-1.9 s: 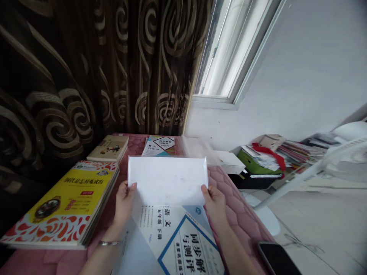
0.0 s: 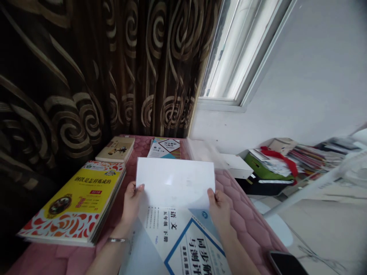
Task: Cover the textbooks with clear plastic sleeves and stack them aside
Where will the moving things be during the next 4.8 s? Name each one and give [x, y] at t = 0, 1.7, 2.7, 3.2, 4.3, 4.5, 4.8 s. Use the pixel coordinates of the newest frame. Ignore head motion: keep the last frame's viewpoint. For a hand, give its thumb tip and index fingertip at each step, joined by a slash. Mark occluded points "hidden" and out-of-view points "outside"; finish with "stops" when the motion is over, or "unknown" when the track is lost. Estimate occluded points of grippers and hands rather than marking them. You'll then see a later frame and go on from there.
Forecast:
Chinese workbook with clear plastic cover: [175, 218] [172, 225] [174, 231] [170, 237] [170, 232] stops
left hand: [143, 186]/[141, 187] [143, 186]/[140, 184] outside unknown
right hand: [209, 190]/[213, 202] [204, 188]/[203, 194] [203, 181]/[200, 187] [200, 192]/[200, 197] [172, 197]/[174, 187] [178, 199]/[179, 188] [177, 199]/[178, 188]

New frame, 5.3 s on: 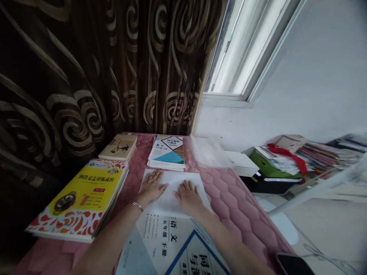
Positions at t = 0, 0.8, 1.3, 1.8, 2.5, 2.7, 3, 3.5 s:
left hand: [164, 184]/[162, 173] [158, 181]/[150, 170] [166, 183]/[167, 173] [168, 182]/[163, 170] [158, 178]/[147, 169] [153, 184]/[148, 175] [154, 198]/[152, 187] [154, 198]/[153, 187]
right hand: [172, 191]/[176, 184] [185, 182]/[192, 175] [185, 182]/[193, 175] [175, 181]/[180, 174] [189, 180]/[195, 174] [188, 180]/[194, 174] [183, 183]/[184, 178] [143, 173]/[153, 169]

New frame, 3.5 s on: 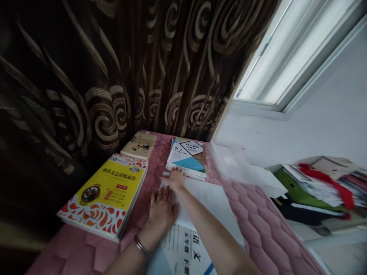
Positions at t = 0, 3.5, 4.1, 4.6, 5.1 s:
left hand: [174, 204]/[172, 191] [242, 227]/[226, 204] [200, 194]/[197, 182] [186, 189]/[186, 179] [176, 183]/[170, 172]

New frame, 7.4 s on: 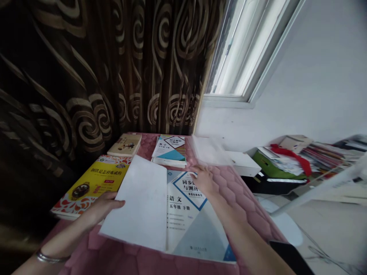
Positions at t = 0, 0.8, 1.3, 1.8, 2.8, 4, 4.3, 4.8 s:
Chinese workbook with clear plastic cover: [178, 214] [194, 211] [195, 213] [194, 216] [177, 206] stops
left hand: [128, 202]/[127, 203] [168, 179]/[177, 188] [196, 196]/[188, 180] [191, 202]/[189, 189] [154, 183]/[158, 174] [164, 193]/[160, 180] [164, 192]/[161, 180] [170, 187]/[171, 178]

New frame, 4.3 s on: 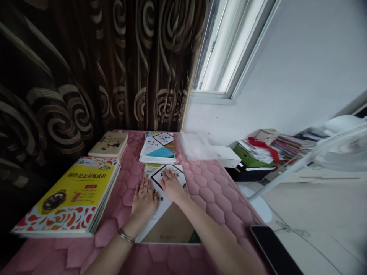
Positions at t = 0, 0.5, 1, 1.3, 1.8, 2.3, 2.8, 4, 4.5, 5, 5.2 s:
Chinese workbook with clear plastic cover: [167, 206] [169, 206] [167, 204] [167, 206] [168, 204] [166, 201] [165, 202] [168, 202] [156, 164] [170, 209] [171, 212]
left hand: [154, 193]/[150, 180] [161, 186]/[161, 177] [155, 174]/[154, 166] [162, 193]/[162, 181] [155, 222]/[156, 201] [155, 222]/[157, 202] [175, 196]/[173, 184] [154, 193]/[157, 186] unknown
right hand: [163, 180]/[165, 172] [175, 175]/[179, 168] [176, 175]/[178, 169] [176, 176]/[179, 169] [174, 176]/[178, 168] [171, 223]/[174, 203] [175, 224]/[177, 203] unknown

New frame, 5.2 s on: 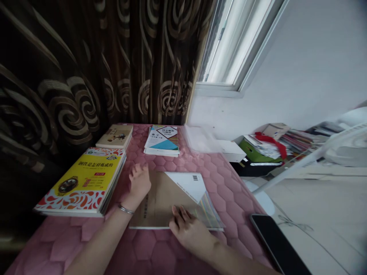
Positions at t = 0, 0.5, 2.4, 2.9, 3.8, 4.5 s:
left hand: [149, 176]/[149, 166] [166, 188]/[168, 175] [143, 185]/[142, 176] [142, 183]/[142, 174] [152, 218]/[156, 206] [150, 202]/[147, 209]
right hand: [176, 224]/[172, 220] [179, 234]/[173, 222] [172, 141]/[169, 140] [182, 175]/[179, 175] [193, 228]/[185, 219] [196, 207]/[197, 217]

